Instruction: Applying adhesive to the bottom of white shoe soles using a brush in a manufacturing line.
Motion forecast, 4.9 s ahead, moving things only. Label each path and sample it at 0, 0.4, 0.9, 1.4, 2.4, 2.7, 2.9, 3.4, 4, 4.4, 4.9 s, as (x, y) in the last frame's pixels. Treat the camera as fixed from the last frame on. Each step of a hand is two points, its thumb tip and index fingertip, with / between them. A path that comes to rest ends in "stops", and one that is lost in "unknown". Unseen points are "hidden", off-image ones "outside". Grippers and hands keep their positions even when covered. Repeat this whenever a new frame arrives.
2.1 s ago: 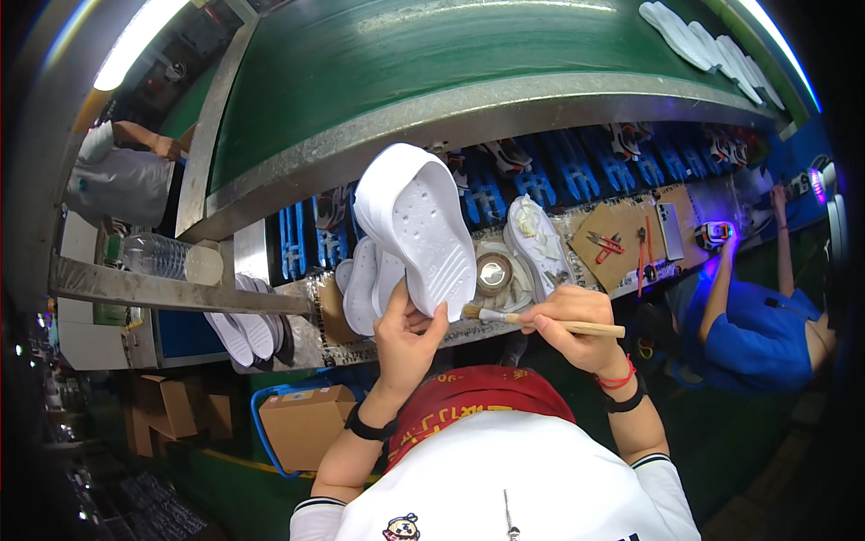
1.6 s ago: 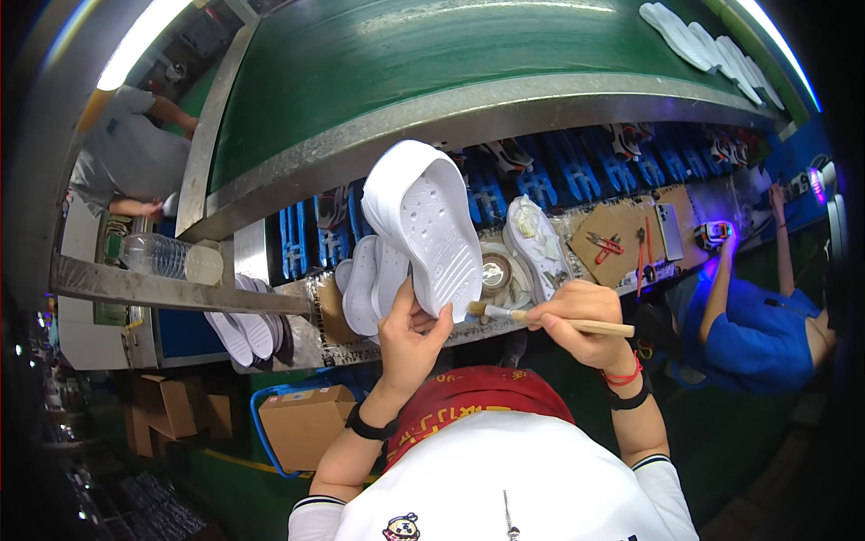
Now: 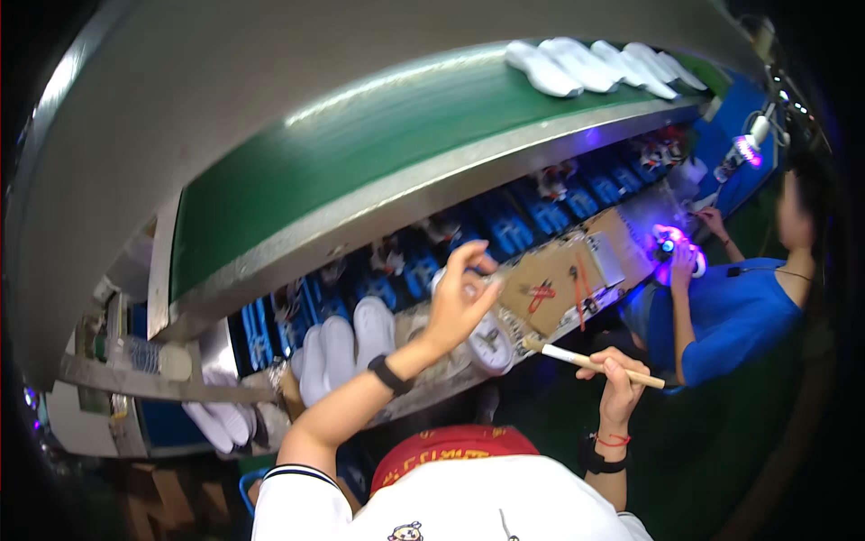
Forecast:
wooden-handled glue brush: (592, 364) (533, 373) (526, 378) (528, 387) (518, 382) (518, 382) (525, 382) (601, 357) (590, 365) (457, 348) (453, 341)
white shoe sole: (338, 352) (339, 365) (307, 357) (372, 309) (389, 308) (397, 311) (396, 311) (457, 278) (526, 76) stops
white shoe sole: (374, 331) (374, 331) (374, 331) (374, 331) (374, 331) (374, 331) (374, 331) (374, 331) (374, 331) (376, 350) (347, 350)
left hand: (498, 286)/(483, 246) (335, 388)/(313, 382) (306, 392)/(301, 378) (402, 379)/(378, 344) (413, 383)/(394, 353) (419, 386)/(398, 357) (416, 385)/(397, 355) (466, 350)/(438, 309) (497, 268)/(471, 225) (369, 386)/(356, 374) (364, 398)/(353, 378)
right hand: (611, 360)/(593, 358) (526, 370)/(514, 370) (527, 374)/(513, 371) (533, 383)/(518, 380) (515, 378)/(503, 380) (518, 377)/(507, 379) (525, 381)/(513, 382) (618, 357)/(601, 353) (601, 359)/(583, 356) (459, 349)/(455, 346) (448, 344)/(446, 342)

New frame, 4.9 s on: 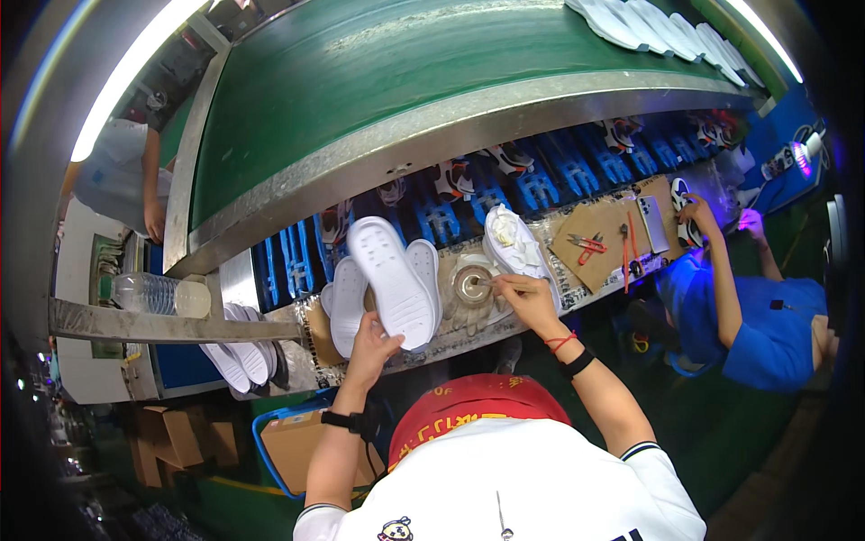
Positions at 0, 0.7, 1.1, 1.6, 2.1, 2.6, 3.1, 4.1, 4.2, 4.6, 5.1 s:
wooden-handled glue brush: (506, 284) (524, 332) (532, 336) (542, 333) (541, 337) (682, 316) (651, 333) (574, 332) (573, 334) (543, 353) (544, 352)
white shoe sole: (392, 281) (395, 251) (403, 248) (413, 248) (417, 250) (560, 176) (602, 23) stops
white shoe sole: (349, 307) (349, 307) (349, 307) (349, 307) (349, 307) (349, 307) (349, 307) (348, 311) (350, 313) (389, 260) (397, 260)
left hand: (401, 336)/(391, 313) (430, 319)/(411, 293) (436, 319)/(418, 295) (439, 322)/(420, 289) (442, 323)/(422, 287) (548, 267)/(523, 227) (531, 243)/(498, 187) (362, 349)/(361, 326) (371, 353)/(369, 325) (411, 334)/(386, 292) (419, 337)/(392, 294)
right hand: (501, 286)/(498, 283) (526, 326)/(513, 325) (530, 328)/(519, 330) (541, 325)/(530, 325) (539, 329)/(528, 331) (702, 324)/(688, 311) (671, 337)/(655, 326) (591, 326)/(569, 323) (589, 326)/(566, 324) (549, 343)/(533, 343) (543, 343)/(530, 347)

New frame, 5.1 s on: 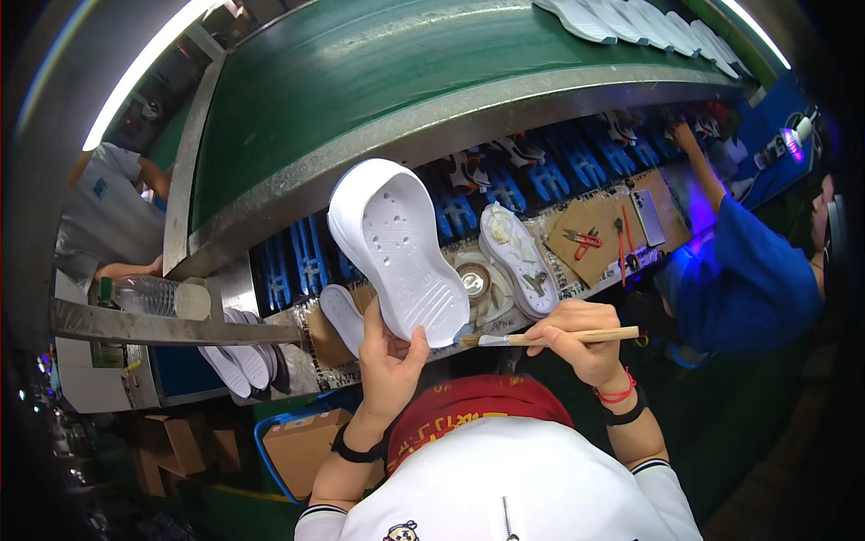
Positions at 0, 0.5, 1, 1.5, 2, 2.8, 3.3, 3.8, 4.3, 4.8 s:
wooden-handled glue brush: (549, 338) (553, 339) (583, 323) (668, 315) (593, 309) (536, 341) (539, 341) (545, 338) (553, 340) (668, 307)
white shoe sole: (399, 252) (403, 254) (428, 228) (575, 26) stops
white shoe sole: (435, 280) (435, 280) (435, 280) (435, 280) (421, 289) (378, 264) (394, 252) (408, 251) (423, 245) (530, 33)
left hand: (422, 329)/(393, 286) (424, 331)/(394, 288) (444, 309)/(414, 266) (582, 102)/(538, 63) (410, 335)/(395, 322) (428, 336)/(407, 302) (434, 332)/(417, 306) (440, 334)/(423, 307) (446, 333)/(428, 302) (534, 51)/(528, 57)
right hand: (547, 329)/(534, 333) (547, 328)/(536, 333) (593, 312)/(580, 314) (692, 319)/(672, 311) (614, 301)/(593, 301) (542, 334)/(526, 333) (536, 333)/(524, 335) (544, 328)/(533, 333) (553, 335)/(541, 338) (691, 314)/(670, 308)

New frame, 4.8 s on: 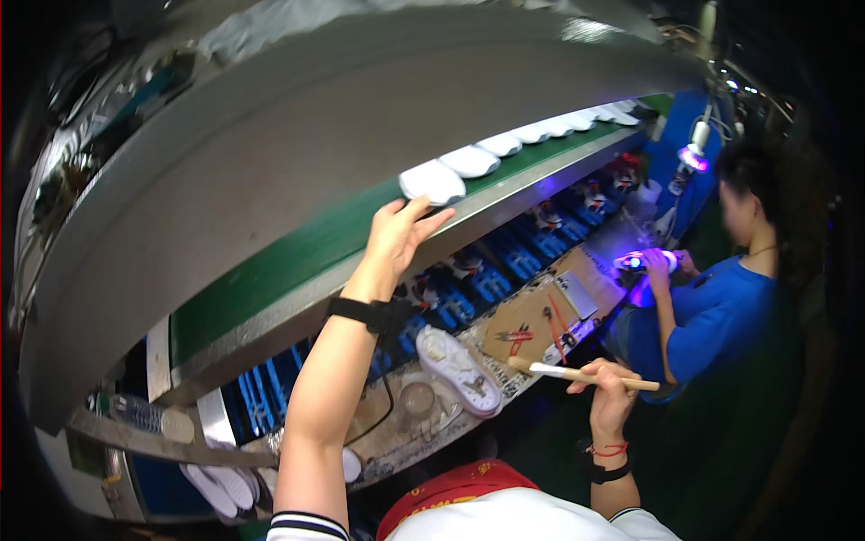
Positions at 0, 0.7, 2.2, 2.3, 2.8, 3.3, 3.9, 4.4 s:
wooden-handled glue brush: (582, 375) (508, 404) (471, 430) (468, 426) (471, 423) (478, 422) (474, 422) (578, 377)
white shoe sole: (350, 465) hidden (356, 379) (358, 380) (363, 379) (372, 378) (375, 373) (423, 255)
left hand: (431, 204)/(431, 205) (343, 431)/(332, 417) (386, 439)/(367, 415) (386, 440)/(367, 416) (388, 440)/(372, 420) (393, 440)/(377, 418) (394, 438)/(375, 413) (423, 308)/(404, 281)
right hand: (606, 372)/(585, 374) (513, 400)/(497, 398) (466, 423)/(458, 428) (463, 421)/(455, 427) (466, 418)/(458, 422) (474, 417)/(466, 421) (471, 417)/(463, 422) (599, 374)/(579, 372)

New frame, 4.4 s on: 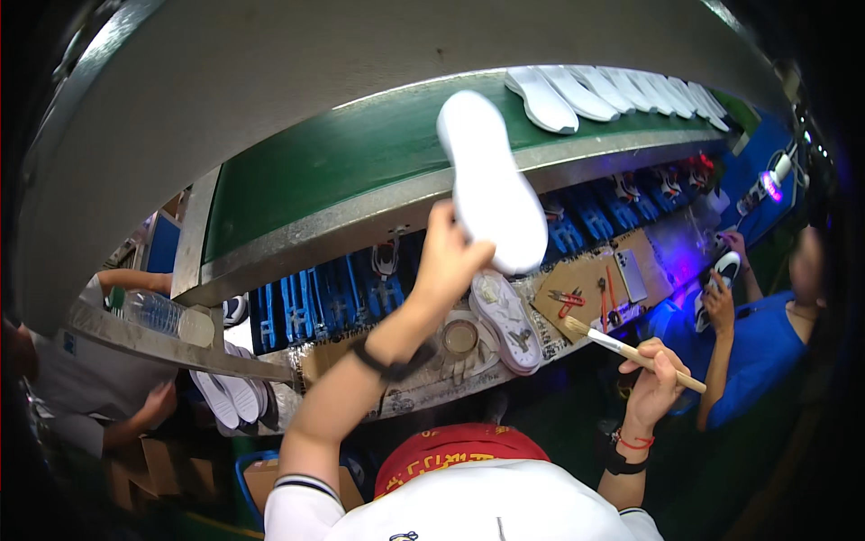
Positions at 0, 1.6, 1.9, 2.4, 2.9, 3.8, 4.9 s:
wooden-handled glue brush: (635, 354) (512, 370) (512, 358) (487, 341) (485, 339) (492, 379) (508, 376)
white shoe sole: (492, 183) (520, 99) stops
white shoe sole: hidden (281, 444) (349, 365) (387, 344) (375, 346) (372, 295) (389, 296)
stack of white shoe soles: hidden (287, 419) (366, 347) (404, 329) (393, 337) stops
left hand: (491, 237)/(472, 204) (311, 466)/(309, 457) (373, 407)/(370, 393) (406, 390)/(388, 376) (384, 393)/(374, 375) (406, 365)/(386, 335) (417, 369)/(398, 340)
right hand: (656, 357)/(638, 349) (518, 359)/(504, 364) (509, 353)/(500, 354) (485, 341)/(481, 338) (478, 340)/(477, 337) (495, 375)/(483, 374) (511, 371)/(500, 372)

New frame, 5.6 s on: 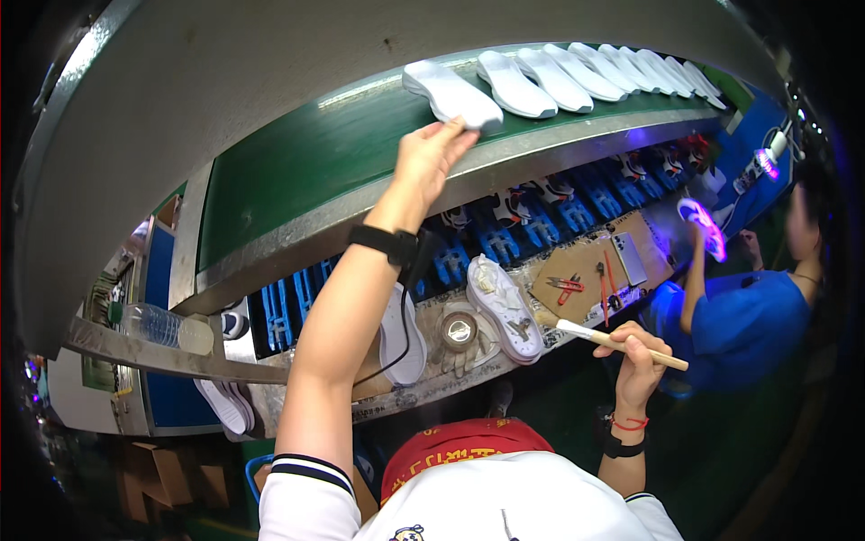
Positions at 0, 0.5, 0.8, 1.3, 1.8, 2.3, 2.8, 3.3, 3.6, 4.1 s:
wooden-handled glue brush: (612, 341) (549, 365) (513, 377) (493, 375) (509, 365) (523, 366) (523, 364) (505, 380) (505, 384) (515, 382)
white shoe sole: (222, 406) (222, 406) (224, 401) (231, 406) (334, 364) (359, 343) (343, 338) (377, 306) (382, 305) (392, 306)
stack of white shoe soles: (245, 408) (245, 408) (247, 403) (253, 403) (356, 362) (378, 359) (350, 339) stops
left hand: (459, 119)/(456, 121) (250, 424)/(260, 443) (225, 424)/(241, 423) (253, 431)/(262, 431) (347, 408)/(343, 399) (357, 372)/(338, 370) (356, 380)/(338, 361) (401, 376)/(378, 349) (406, 378)/(382, 351) (411, 380)/(386, 351)
right hand: (632, 341)/(612, 336) (558, 360)/(545, 361) (513, 372)/(502, 372) (489, 372)/(480, 373) (507, 360)/(497, 363) (522, 360)/(511, 360) (524, 359)/(513, 361) (506, 374)/(495, 376) (499, 378)/(490, 382) (512, 378)/(502, 382)

